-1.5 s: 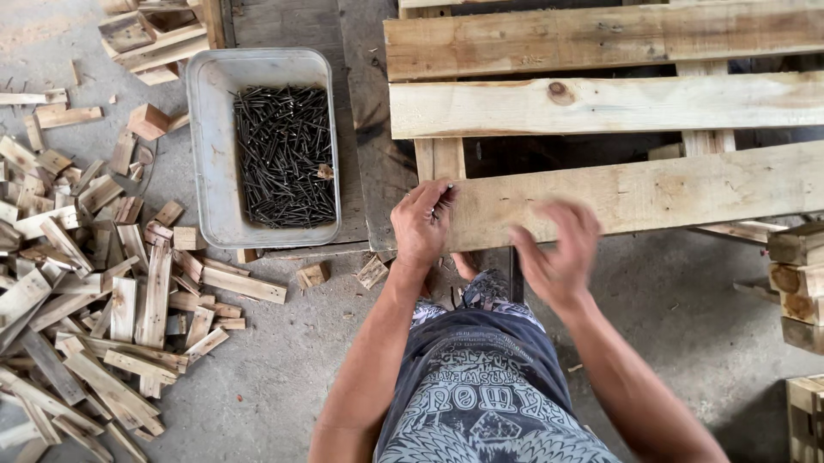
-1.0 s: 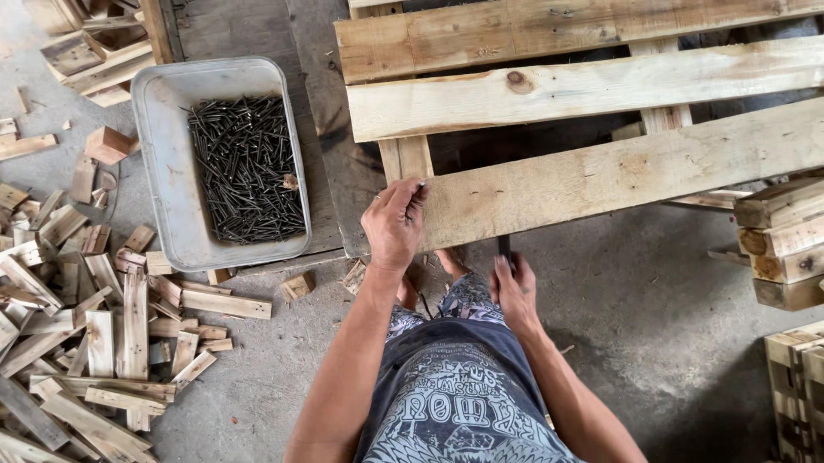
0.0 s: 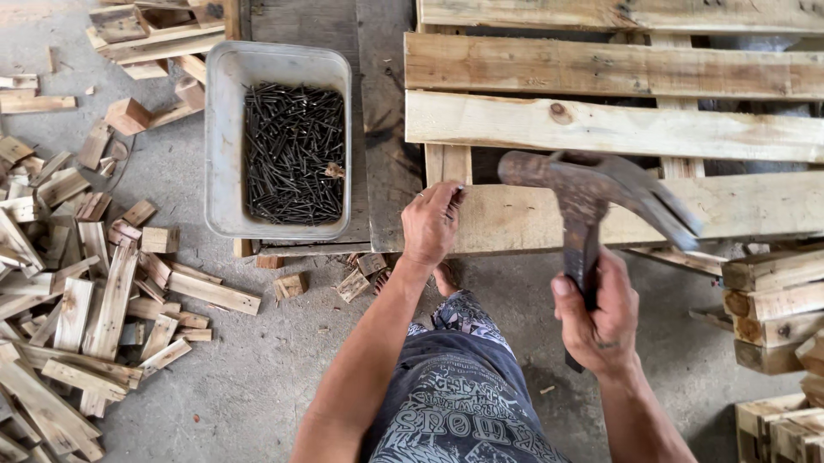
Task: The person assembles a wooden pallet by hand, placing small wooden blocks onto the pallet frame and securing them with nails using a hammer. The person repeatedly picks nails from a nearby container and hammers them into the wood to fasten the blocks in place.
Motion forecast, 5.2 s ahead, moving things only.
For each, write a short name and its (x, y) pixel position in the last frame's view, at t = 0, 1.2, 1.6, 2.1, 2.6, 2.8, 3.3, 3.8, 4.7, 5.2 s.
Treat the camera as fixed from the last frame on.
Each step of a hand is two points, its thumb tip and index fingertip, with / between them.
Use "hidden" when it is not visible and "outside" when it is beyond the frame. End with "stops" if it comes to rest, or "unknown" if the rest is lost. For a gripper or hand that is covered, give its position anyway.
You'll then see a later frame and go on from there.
rusty claw hammer: (582, 238) (605, 197) (554, 225) (540, 246) (558, 233) (568, 218) (562, 215) (534, 196) (555, 181) (547, 173)
dark steel nail: (461, 190) (456, 186) (455, 187) (443, 180) stops
left hand: (457, 195)/(457, 185) (449, 198)/(450, 188) (452, 195)/(451, 184) (449, 249)/(405, 216) (501, 241)/(435, 219) (493, 231)/(436, 212) (480, 229)/(428, 218) (472, 237)/(421, 220) (482, 238)/(450, 215) (487, 231)/(453, 209)
right hand: (560, 281)/(575, 255) (575, 250)/(592, 218) (551, 257)/(561, 229) (541, 272)/(556, 246) (561, 263)/(579, 247) (576, 250)/(591, 225) (568, 249)/(573, 238) (559, 221)/(570, 203) (563, 217)/(572, 204) (563, 208)/(573, 192)

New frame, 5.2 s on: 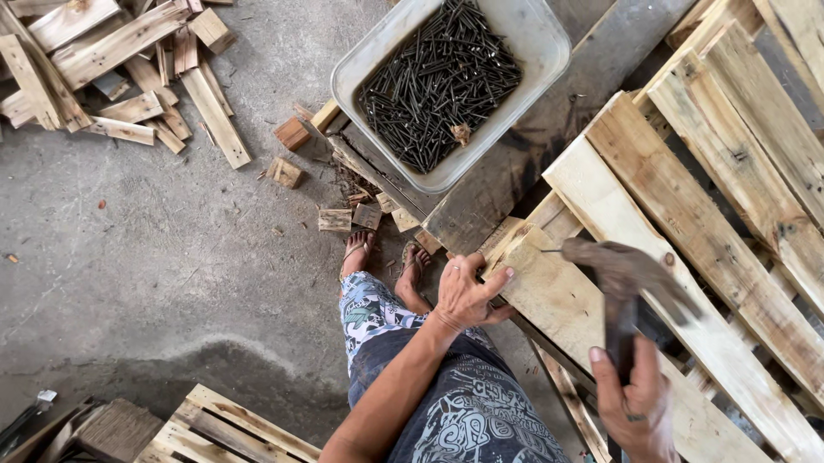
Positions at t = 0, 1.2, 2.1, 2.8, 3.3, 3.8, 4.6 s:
rusty claw hammer: (621, 322) (749, 424) outside (736, 392) (683, 353) outside (565, 331)
left hand: (511, 309)/(510, 272) (515, 310)/(514, 271) (519, 310)/(519, 276) (521, 309)/(521, 274) (525, 314)/(526, 274) (495, 314)/(488, 255) (494, 308)/(482, 239)
right hand: (599, 355)/(616, 349) (741, 385)/(767, 367) outside outside (648, 393)/(650, 377) outside (541, 361)/(558, 368)

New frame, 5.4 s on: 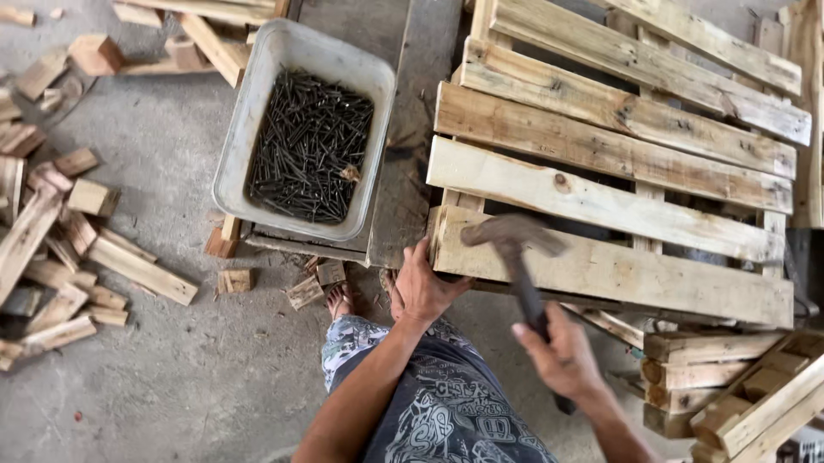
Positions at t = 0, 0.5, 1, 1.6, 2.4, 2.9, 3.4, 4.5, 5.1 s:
rusty claw hammer: (524, 286) (511, 287) (796, 349) (748, 392) (603, 303) (641, 245) (623, 246) hidden hidden
yellowish wooden plank: (706, 41) (706, 41) (706, 41) (706, 41) (706, 41) (706, 41) (706, 41) (636, 3) (626, 4)
left hand: (468, 281)/(427, 237) (469, 276)/(430, 232) (438, 281)/(434, 198) (430, 280)/(431, 196) (408, 289)/(410, 206) (389, 260)/(362, 233) (485, 248)/(462, 251) outside outside
right hand: (530, 326)/(537, 324) (507, 314)/(520, 311) outside/(808, 425) (812, 405)/(783, 393) (589, 343)/(601, 342) (634, 277)/(652, 262) (625, 282)/(638, 268) outside outside

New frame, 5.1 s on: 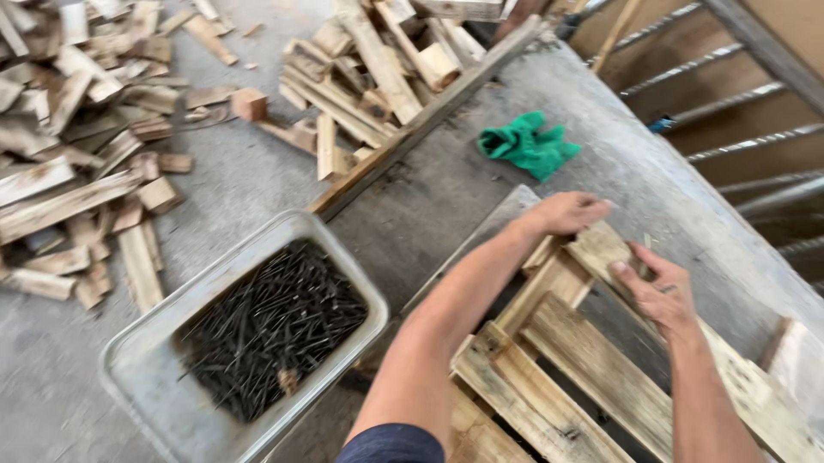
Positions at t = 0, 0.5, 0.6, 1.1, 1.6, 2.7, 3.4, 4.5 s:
yellowish wooden plank: (727, 373) (751, 393) (754, 398) (750, 394) (735, 378) (742, 387) (733, 385) (737, 392)
dark steel nail: hidden hidden hidden hidden hidden hidden (546, 220) (594, 212)
handful of dark nails: hidden hidden (574, 217) hidden hidden (549, 186) (536, 205) (579, 216)
left hand: (621, 201)/(604, 208) (596, 226)/(597, 219) (595, 224)/(595, 218) (595, 220)/(595, 222) (601, 217)/(598, 212) (573, 174)/(561, 181) (550, 179)/(554, 185) (603, 211)/(596, 205)
right hand: (614, 264)/(625, 245) (607, 264)/(619, 244) (605, 263)/(617, 243) (602, 260)/(617, 243) (606, 256)/(619, 239) (603, 257)/(617, 239) (585, 250)/(598, 235) (581, 247)/(594, 235)

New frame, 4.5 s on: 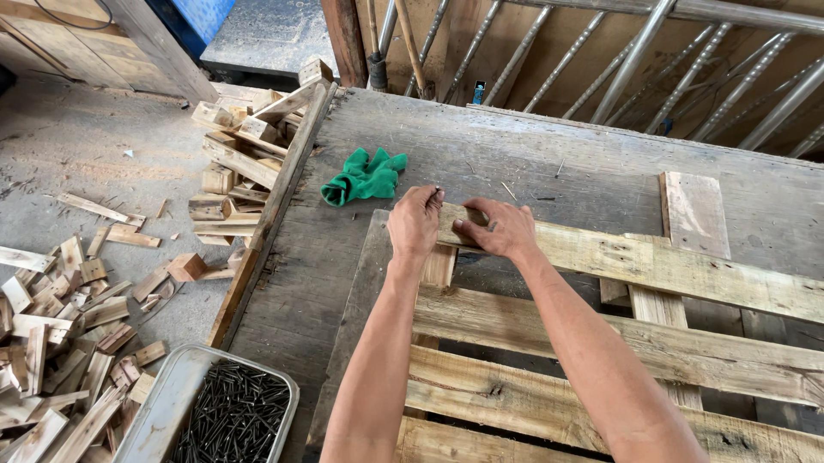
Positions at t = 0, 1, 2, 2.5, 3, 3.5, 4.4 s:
rusty claw hammer: hidden outside (649, 377) (503, 196) (515, 213) (507, 253) (515, 250)
right hand: (454, 225)/(467, 207) (581, 351)/(585, 319) (642, 439)/(630, 418) (497, 223)/(504, 214) (507, 245)/(517, 239) (508, 276)/(522, 272) (513, 271)/(521, 271)

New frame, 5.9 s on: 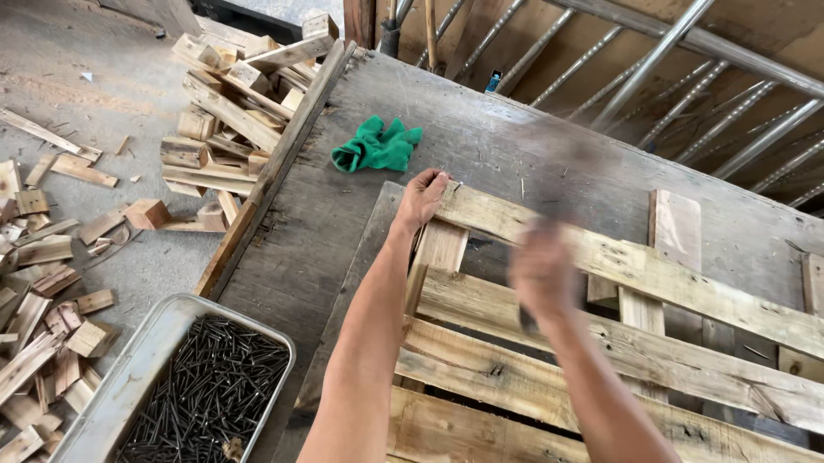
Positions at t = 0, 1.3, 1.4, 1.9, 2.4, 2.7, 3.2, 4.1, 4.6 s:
rusty claw hammer: (551, 212) (512, 220) (540, 218) (516, 223) (492, 223) (567, 275) (553, 267) (558, 270) (561, 272)
dark steel nail: hidden hidden hidden hidden hidden hidden hidden (445, 197) (430, 208)
handful of dark nails: hidden hidden hidden hidden hidden hidden (374, 233) (425, 195) (418, 205)
left hand: (449, 167)/(456, 173) (448, 164)/(448, 166) (448, 164)/(452, 167) (447, 165)/(443, 164) (447, 163)/(443, 164) (441, 167)/(434, 170) (378, 192)/(382, 187) (447, 184)/(441, 178) (427, 209)/(422, 203)
right hand: (525, 231)/(536, 228) (496, 233)/(512, 231) (526, 236)/(536, 237) (500, 243)/(519, 233) (494, 245)/(509, 238) (558, 298)/(578, 296) (546, 294)/(571, 276) (550, 297)/(565, 301) (552, 300)/(567, 304)

